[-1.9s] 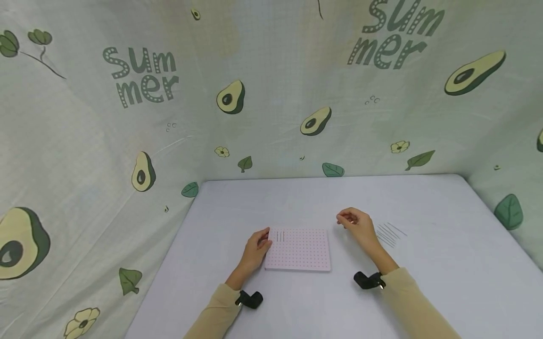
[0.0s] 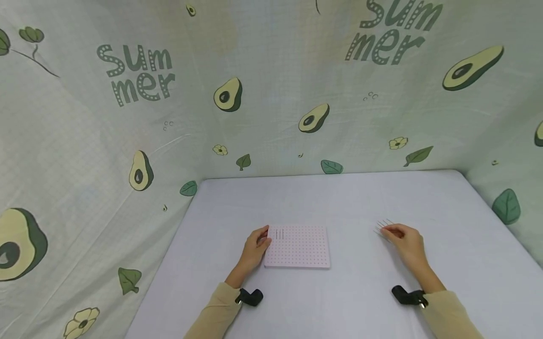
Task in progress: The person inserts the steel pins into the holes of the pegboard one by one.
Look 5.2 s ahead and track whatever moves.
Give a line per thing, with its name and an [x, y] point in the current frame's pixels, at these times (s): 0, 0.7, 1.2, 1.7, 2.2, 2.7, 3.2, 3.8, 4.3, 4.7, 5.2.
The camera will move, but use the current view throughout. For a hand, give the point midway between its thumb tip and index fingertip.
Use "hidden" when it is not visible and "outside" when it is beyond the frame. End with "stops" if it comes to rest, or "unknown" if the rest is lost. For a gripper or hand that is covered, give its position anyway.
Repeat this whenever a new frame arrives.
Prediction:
thin steel pin: [381, 236] [381, 236] [381, 236] [380, 236] [380, 236] [381, 229] [367, 217] [345, 215] [328, 216] [312, 220] [299, 224]
right hand: [389, 232] [390, 237] [390, 238] [390, 239] [390, 240] [390, 233] [374, 222] [350, 218] [332, 218] [317, 222] [302, 226]

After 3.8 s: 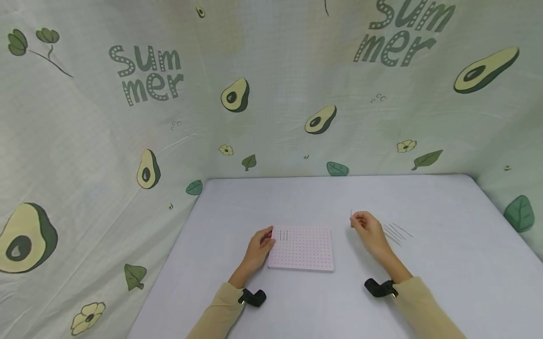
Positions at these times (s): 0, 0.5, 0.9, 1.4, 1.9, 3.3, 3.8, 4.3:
thin steel pin: [351, 218] [334, 219] [318, 222] [304, 226] [293, 231] [289, 234] stops
right hand: [356, 221] [337, 221] [322, 224] [307, 227] [295, 234] [291, 238] [301, 233] [323, 227]

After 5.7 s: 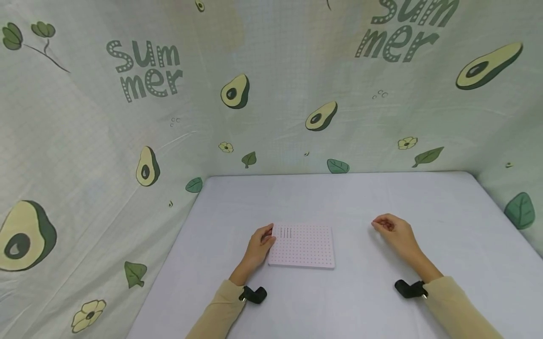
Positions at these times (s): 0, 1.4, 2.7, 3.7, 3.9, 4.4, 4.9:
thin steel pin: [391, 235] [391, 235] [388, 234] [376, 222] [369, 219] [348, 215] [323, 218]
right hand: [379, 225] [398, 237] [397, 239] [382, 223] [375, 220] [353, 217] [326, 218]

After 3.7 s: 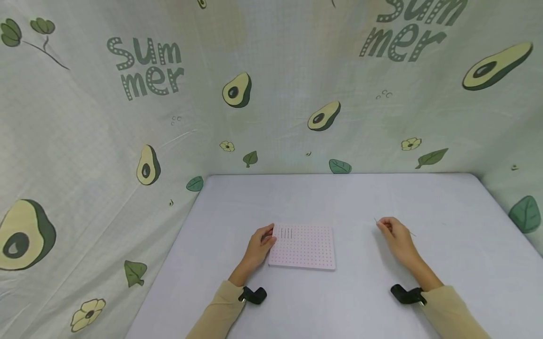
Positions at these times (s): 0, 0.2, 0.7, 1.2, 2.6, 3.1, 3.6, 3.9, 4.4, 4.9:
thin steel pin: [378, 224] [372, 221] [350, 216] [325, 219] [294, 232] stops
right hand: [385, 225] [378, 222] [355, 218] [328, 219] [296, 233] [296, 235] [302, 233] [312, 231] [340, 225] [367, 224]

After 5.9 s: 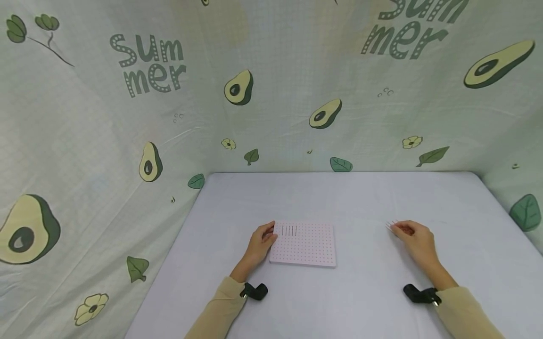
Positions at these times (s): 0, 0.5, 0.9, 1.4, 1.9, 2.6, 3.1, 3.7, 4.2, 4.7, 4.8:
thin steel pin: [392, 231] [392, 231] [392, 231] [391, 230] [391, 231] [394, 225] [390, 217] [367, 215] [340, 214] [317, 218] [313, 220]
right hand: [399, 229] [400, 233] [400, 234] [401, 237] [401, 236] [403, 227] [397, 218] [374, 215] [345, 214] [321, 219] [317, 220]

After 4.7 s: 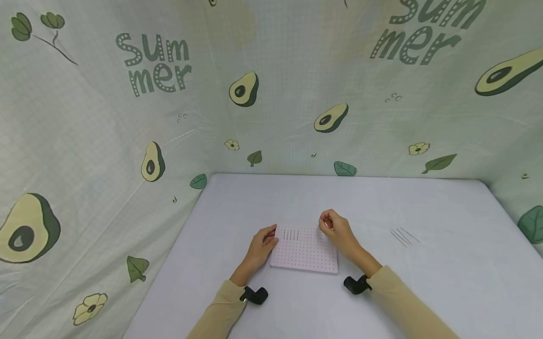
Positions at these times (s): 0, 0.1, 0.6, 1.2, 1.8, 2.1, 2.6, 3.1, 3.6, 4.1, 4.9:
thin steel pin: [320, 224] [316, 225] [305, 231] [302, 234] stops
right hand: [324, 224] [320, 225] [308, 232] [304, 236] [303, 239] [305, 240] [318, 236] [339, 230] [363, 224] [387, 225] [404, 232]

